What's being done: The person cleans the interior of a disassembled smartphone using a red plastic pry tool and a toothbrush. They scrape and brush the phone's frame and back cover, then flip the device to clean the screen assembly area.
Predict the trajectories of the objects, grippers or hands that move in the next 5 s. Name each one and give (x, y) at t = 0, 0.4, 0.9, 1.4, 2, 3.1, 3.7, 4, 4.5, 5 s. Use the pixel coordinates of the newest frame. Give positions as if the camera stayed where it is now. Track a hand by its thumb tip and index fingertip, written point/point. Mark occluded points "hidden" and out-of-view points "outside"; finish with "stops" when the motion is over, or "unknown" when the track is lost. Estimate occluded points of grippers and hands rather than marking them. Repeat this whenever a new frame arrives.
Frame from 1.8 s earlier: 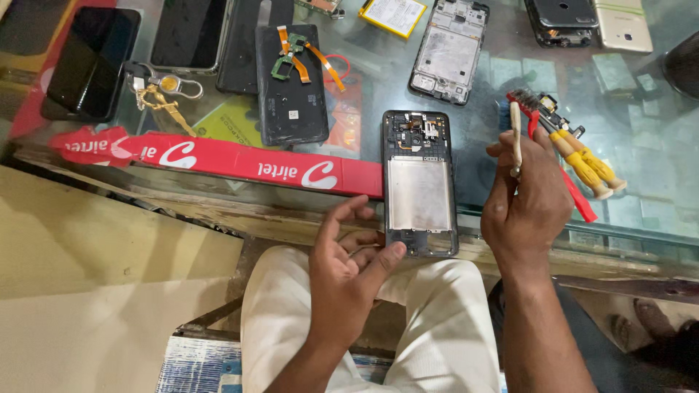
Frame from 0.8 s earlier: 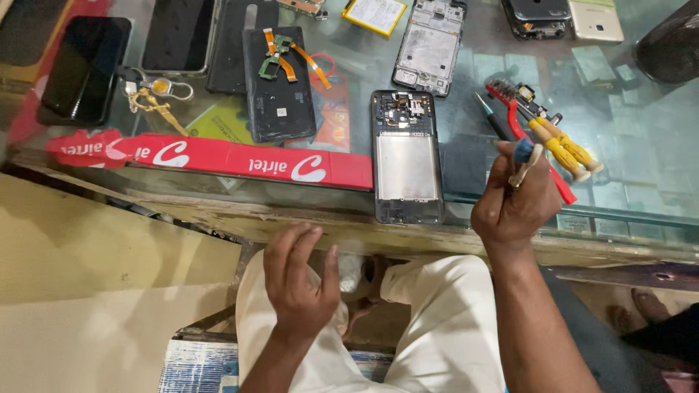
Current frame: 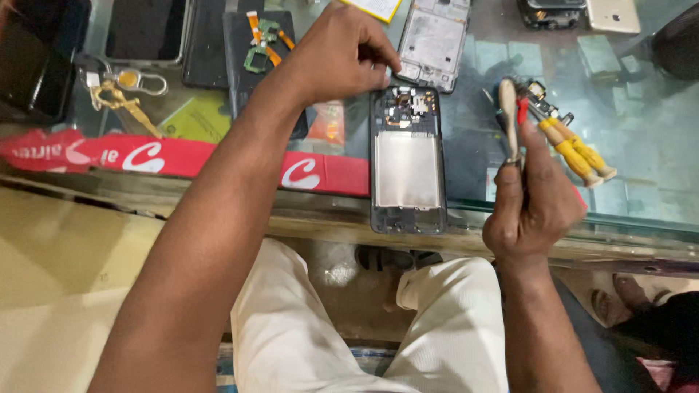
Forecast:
black phone frame with silver battery bay: (406, 159) (401, 155) (405, 155) (406, 152) (424, 141) (408, 141) (415, 136) (411, 138) (415, 128) (431, 93)
white toothbrush with blue bristles: (513, 153) (430, 213) (429, 186) (446, 178) (453, 200) (451, 263) (486, 236) (495, 221) (457, 196) (444, 193)
left hand: (382, 80)/(393, 70) (385, 74)/(399, 69) (387, 79)/(394, 74) (386, 83)/(394, 76) (386, 75)/(395, 64) (376, 80)/(388, 64) (374, 77)/(381, 61) (376, 76)/(381, 60) (381, 52)/(370, 53) (427, 122)/(409, 50)
right hand: (513, 159)/(529, 123) (441, 237)/(429, 199) (441, 202)/(428, 170) (452, 193)/(449, 165) (460, 216)/(457, 187) (460, 276)/(455, 237) (486, 258)/(488, 223) (470, 239)/(497, 203) (441, 198)/(446, 194) (426, 194)/(431, 188)

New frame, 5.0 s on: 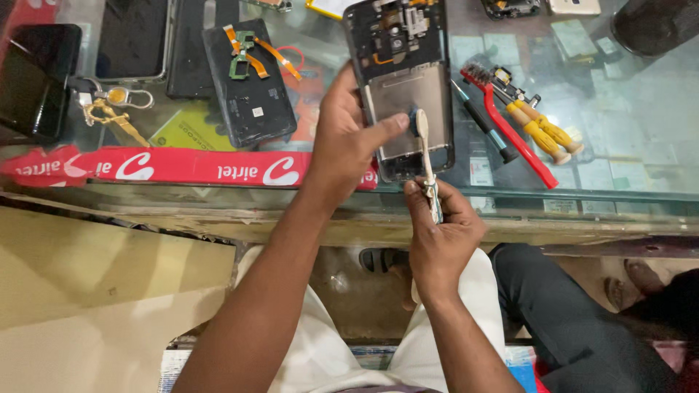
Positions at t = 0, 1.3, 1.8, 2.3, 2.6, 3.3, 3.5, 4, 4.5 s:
black phone frame with silver battery bay: (404, 87) (423, 76) (435, 76) (453, 84) (447, 85) (435, 88) (414, 84) (412, 86) (408, 84)
white toothbrush with blue bristles: (430, 183) (451, 199) (450, 198) (447, 197) (468, 206) (425, 225) (426, 226) (433, 219) (446, 212)
left hand: (405, 115)/(381, 49) (404, 124)/(402, 90) (405, 125)/(403, 109) (406, 142)/(410, 128) (402, 146)/(403, 136) (394, 151)/(399, 136) (385, 153)/(383, 147) (387, 152)/(377, 157) (384, 153)/(371, 159)
right hand: (413, 186)/(418, 181) (431, 205)/(411, 174) (430, 200)/(409, 174) (428, 196)/(405, 169) (461, 207)/(435, 181) (426, 248)/(421, 210) (430, 246)/(427, 212) (437, 239)/(434, 207) (445, 232)/(446, 201)

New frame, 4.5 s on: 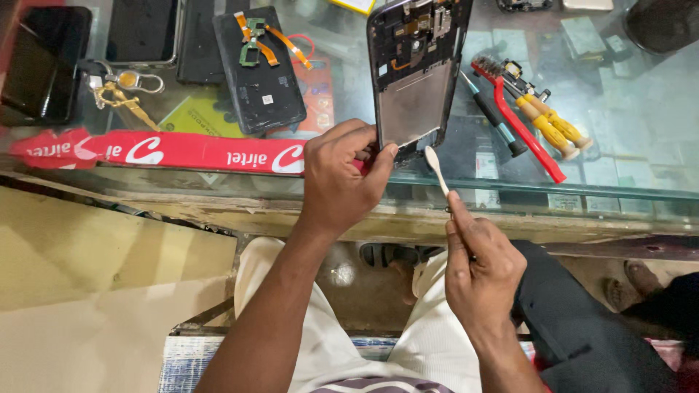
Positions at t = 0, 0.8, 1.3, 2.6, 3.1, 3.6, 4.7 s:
white toothbrush with blue bristles: (451, 205) (458, 202) (451, 200) (461, 192) (449, 204) (451, 203) (462, 215)
right hand: (449, 226)/(451, 194) (460, 222)/(460, 190) (452, 217)/(450, 184) (464, 210)/(462, 180) (453, 223)/(448, 191) (451, 220)/(447, 187) (467, 231)/(466, 201)

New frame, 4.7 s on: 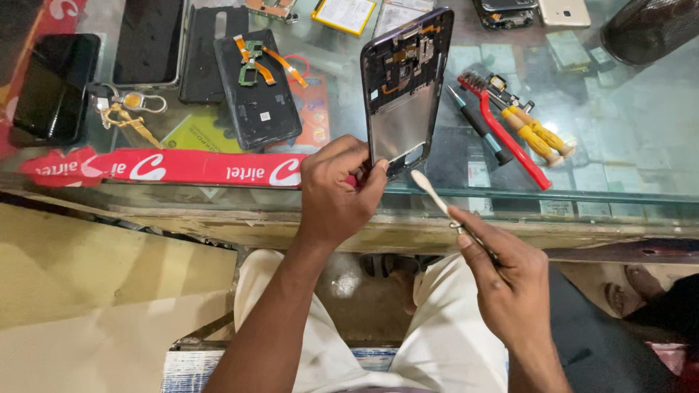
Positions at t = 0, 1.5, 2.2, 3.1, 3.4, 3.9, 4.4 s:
white toothbrush with blue bristles: (455, 223) (415, 235) (402, 240) (455, 171) (455, 132) stops
red plastic brush: (502, 132) (502, 132) (502, 132) (502, 132) (502, 132) (501, 130) (521, 119)
right hand: (462, 238)/(460, 209) (420, 252)/(416, 227) (403, 252)/(408, 235) (463, 187)/(463, 164) (478, 154)/(481, 132) (523, 164)/(522, 144) (542, 158)/(538, 126)

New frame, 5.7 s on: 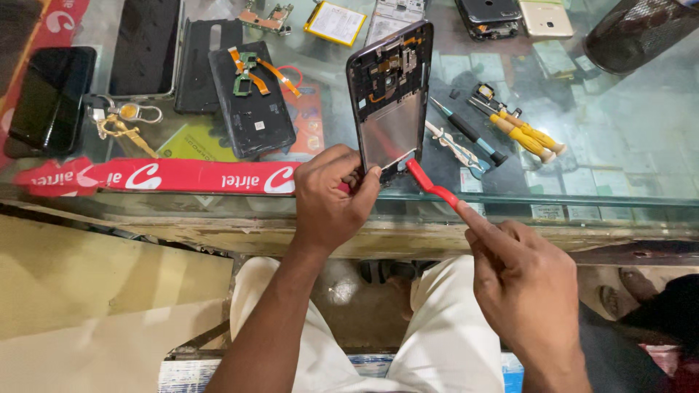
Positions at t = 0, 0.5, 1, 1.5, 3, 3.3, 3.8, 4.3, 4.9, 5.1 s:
red plastic brush: (467, 211) (471, 207) (474, 203) (466, 208) (451, 214) (460, 217) (439, 220) (415, 239) (440, 232) (418, 234)
right hand: (467, 247)/(456, 210) (476, 243)/(463, 211) (480, 239)/(465, 205) (482, 234)/(478, 199) (451, 245)/(455, 208) (465, 250)/(463, 211) (440, 255)/(441, 218) (435, 271)/(433, 237) (453, 265)/(444, 227) (447, 264)/(439, 227)

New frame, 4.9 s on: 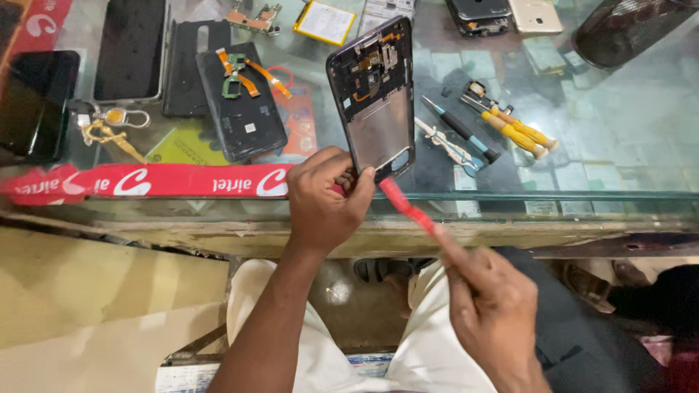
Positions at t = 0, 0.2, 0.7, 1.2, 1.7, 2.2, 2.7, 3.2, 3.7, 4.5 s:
red plastic brush: (435, 231) (413, 234) (435, 230) (425, 222) (415, 218) (401, 216) (399, 218) (412, 225) (395, 226) (401, 226)
right hand: (448, 263)/(438, 226) (443, 263)/(434, 226) (456, 250)/(450, 217) (423, 243)/(429, 209) (402, 244)/(412, 218) (383, 235)/(382, 239) (401, 229)/(390, 259) (420, 230)/(405, 266) (413, 228)/(404, 266) (412, 233)/(398, 272)

